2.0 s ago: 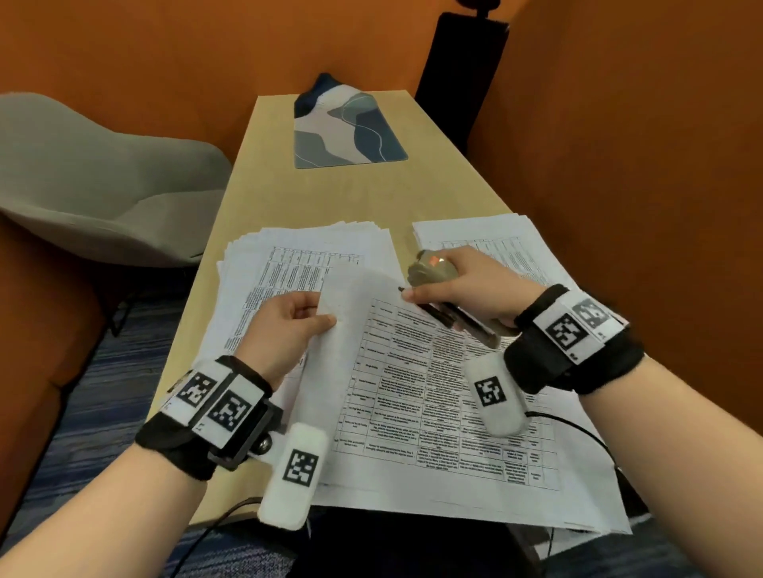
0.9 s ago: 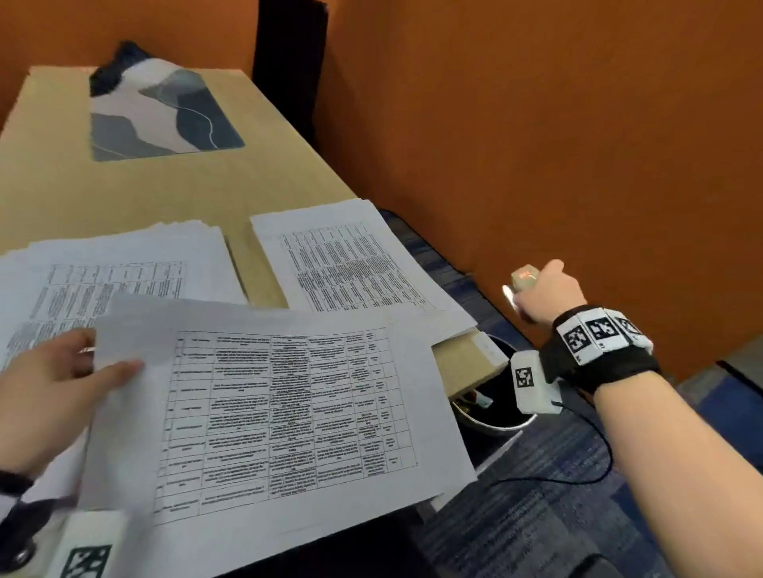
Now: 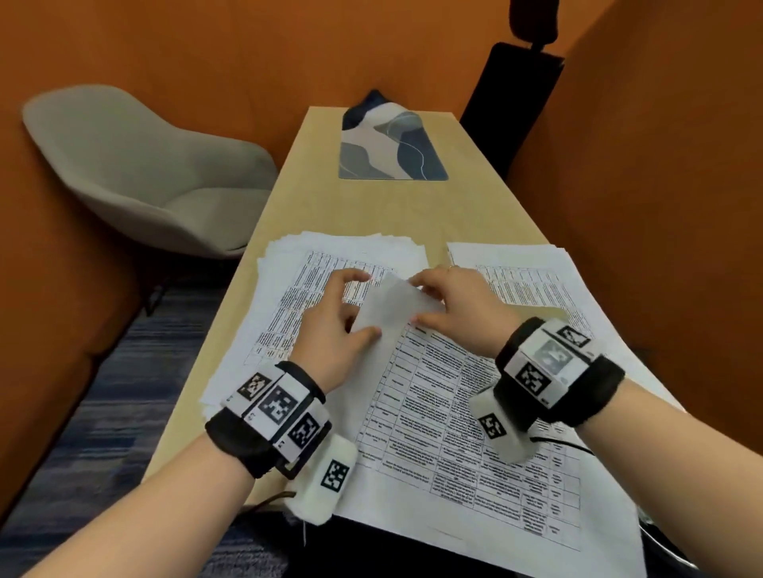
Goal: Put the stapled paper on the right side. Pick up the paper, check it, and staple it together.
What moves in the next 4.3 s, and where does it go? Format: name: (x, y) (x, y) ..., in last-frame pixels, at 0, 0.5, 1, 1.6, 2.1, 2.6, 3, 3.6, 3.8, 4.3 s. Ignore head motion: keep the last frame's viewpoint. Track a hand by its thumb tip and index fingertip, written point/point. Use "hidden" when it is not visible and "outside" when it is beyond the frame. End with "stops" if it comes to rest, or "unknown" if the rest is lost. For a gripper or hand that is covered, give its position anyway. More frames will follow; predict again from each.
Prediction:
beige stapler: (539, 315) (539, 315) (539, 315) (539, 315) (539, 315) (504, 319) (492, 320) outside outside outside
printed paper set: (459, 423) (462, 432) (457, 349) (417, 96) (385, 187) (391, 201) (379, 193) (395, 192) (404, 195) (407, 201)
left hand: (377, 328)/(370, 283) (390, 333)/(394, 307) (365, 256)/(344, 208) (323, 63)/(319, 31) (325, 112)/(316, 93) (328, 139)/(325, 115) (329, 136)/(322, 116) (345, 136)/(345, 121) (354, 136)/(357, 136) (370, 137)/(353, 172)
right hand: (411, 314)/(407, 285) (410, 316)/(403, 292) (474, 275)/(474, 270) (520, 73)/(503, 45) (472, 105)/(473, 38) (495, 92)/(507, 28) (503, 324)/(509, 312) outside outside outside

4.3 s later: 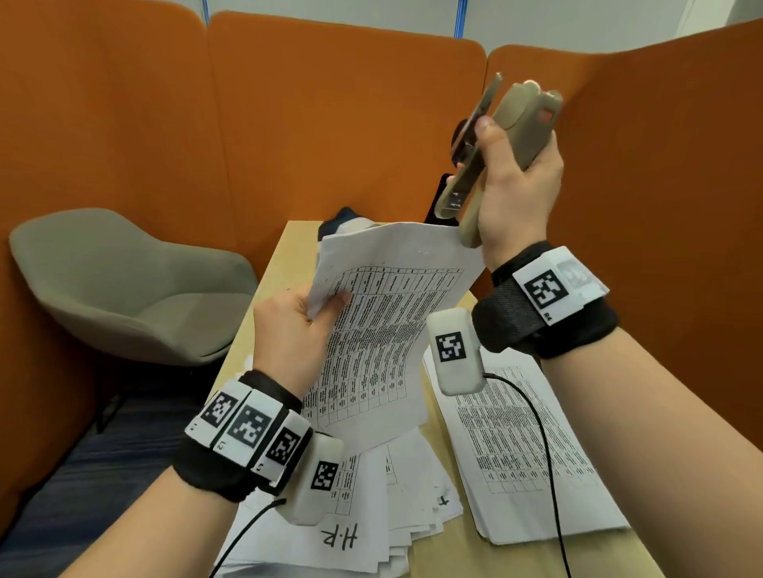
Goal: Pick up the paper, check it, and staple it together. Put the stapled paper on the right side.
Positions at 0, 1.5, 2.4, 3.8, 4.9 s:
beige stapler: (503, 153) (481, 335) (578, 410) (508, 405) hidden
printed paper set: (379, 334) (387, 301) (516, 414) (486, 365) (486, 365)
printed paper set marked H.R.: (346, 489) (346, 489) (346, 489) (351, 388) (334, 331)
left hand: (346, 284)/(332, 309) (346, 252)/(346, 260) (454, 403)/(441, 388) (346, 392)/(330, 371) (330, 349)/(327, 333)
right hand: (476, 109)/(486, 113) (451, 308)/(452, 313) (543, 374)/(565, 392) (359, 416)/(384, 399) (385, 326)/(390, 325)

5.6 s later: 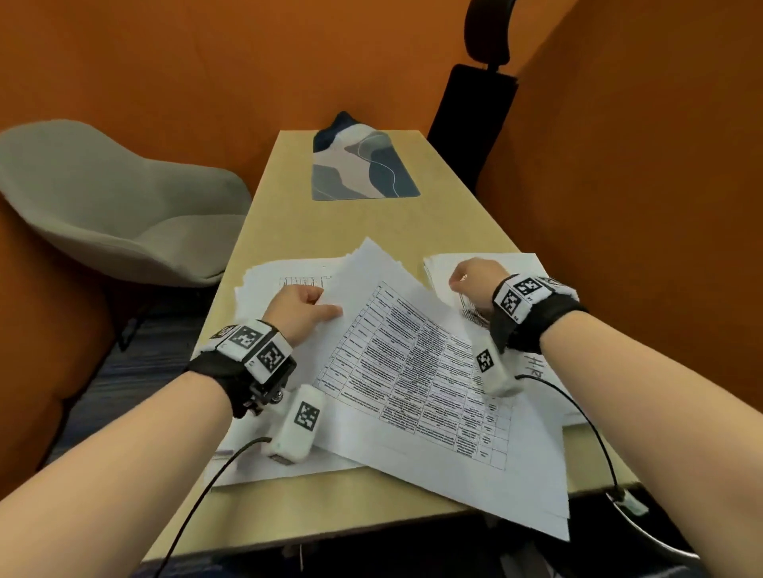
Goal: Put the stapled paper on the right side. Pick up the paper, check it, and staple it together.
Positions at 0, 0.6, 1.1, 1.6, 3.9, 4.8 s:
beige stapler: (473, 310) (428, 255) (351, 320) (336, 332) hidden (491, 308)
printed paper set marked H.R.: (417, 379) (426, 380) (413, 404) (408, 407) hidden (423, 395)
left hand: (341, 311)/(341, 312) (335, 308)/(318, 325) (329, 319)/(334, 324) (327, 340)/(332, 342) unknown
right hand: (454, 284)/(456, 289) (413, 276)/(427, 254) (338, 338)/(357, 314) (319, 342)/(343, 317) unknown

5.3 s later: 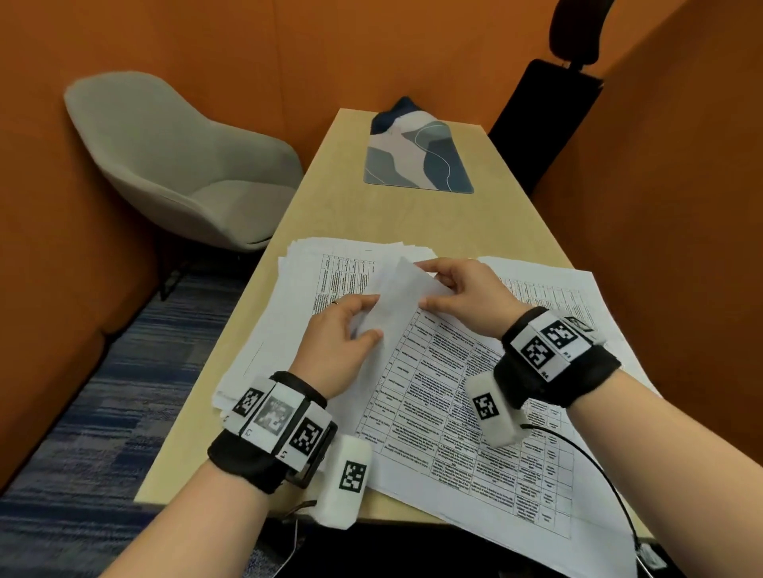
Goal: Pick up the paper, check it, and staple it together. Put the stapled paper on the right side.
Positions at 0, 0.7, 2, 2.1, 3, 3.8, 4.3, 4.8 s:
beige stapler: (568, 326) (568, 326) (568, 326) (568, 326) hidden hidden (509, 319) (546, 140)
printed paper set marked H.R.: (459, 411) (455, 408) (386, 212) (384, 210) (398, 206) (409, 289) (394, 331) (400, 333)
left hand: (377, 328)/(380, 293) (371, 312)/(383, 288) (321, 94)/(303, 46) (321, 92)/(302, 43) (331, 137)/(331, 132) (342, 214)/(340, 201) (350, 271)/(348, 273) (358, 278)/(357, 289)
right hand: (417, 303)/(409, 270) (408, 316)/(416, 299) (466, 122)/outside (470, 113)/(492, 11) (473, 150)/(476, 121) (472, 216)/(470, 195) (519, 318)/(525, 317) (519, 117)/(544, 103)

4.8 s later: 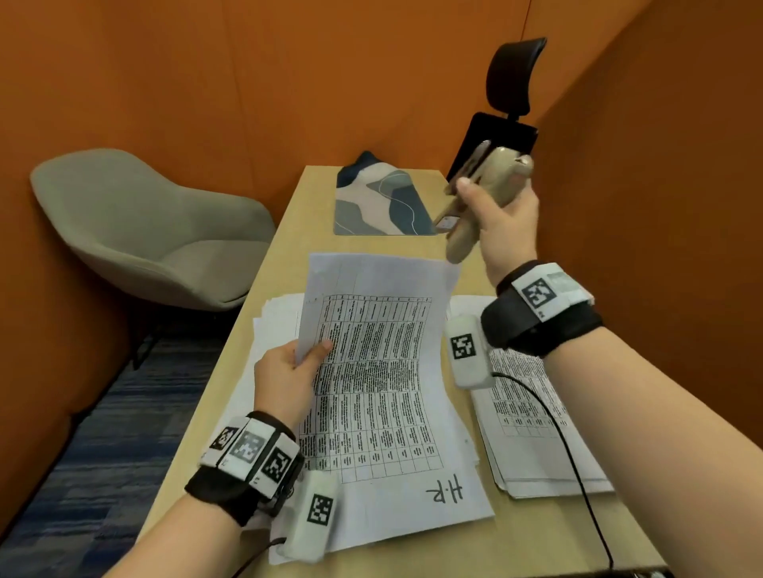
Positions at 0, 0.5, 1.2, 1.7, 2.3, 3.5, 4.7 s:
beige stapler: (483, 200) (477, 233) (524, 259) (555, 329) (574, 355) (521, 348) hidden
printed paper set marked H.R.: (376, 387) (374, 389) (392, 385) (499, 360) (543, 374) (521, 369) (521, 369)
printed paper set: (277, 328) (277, 328) (277, 328) (277, 328) (277, 328) (358, 353) (387, 382)
left hand: (331, 336)/(330, 347) (334, 337)/(335, 354) (337, 322)/(341, 328) (424, 315)/(405, 306) (480, 360)/(468, 345) (344, 329)/(327, 304) (304, 287)/(297, 300)
right hand: (457, 182)/(477, 168) (450, 206)/(461, 204) (536, 203)/(518, 221) (525, 284)/(524, 293) (558, 320)/(575, 329) (381, 349)/(399, 301) (459, 334)/(461, 329)

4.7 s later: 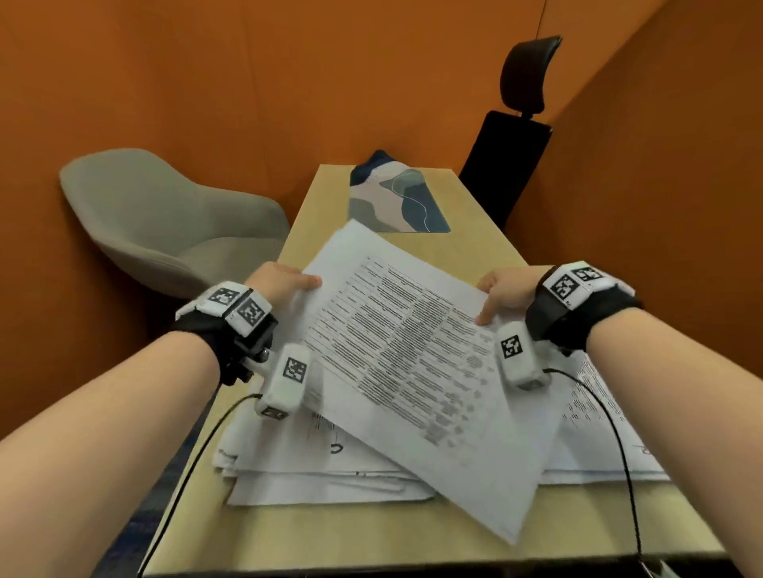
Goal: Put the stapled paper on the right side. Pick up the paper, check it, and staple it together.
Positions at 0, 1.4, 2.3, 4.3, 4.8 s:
beige stapler: hidden (392, 350) (386, 359) outside (508, 341)
printed paper set: (405, 358) (425, 427) (422, 424) (475, 423) (474, 421)
left hand: (322, 278)/(315, 290) (372, 357)/(366, 361) (367, 365)/(368, 370) (349, 390)/(355, 374) (359, 383)/(372, 365)
right hand: (471, 325)/(473, 321) (377, 371)/(398, 349) (371, 363)/(384, 339) outside (510, 340)/(504, 328)

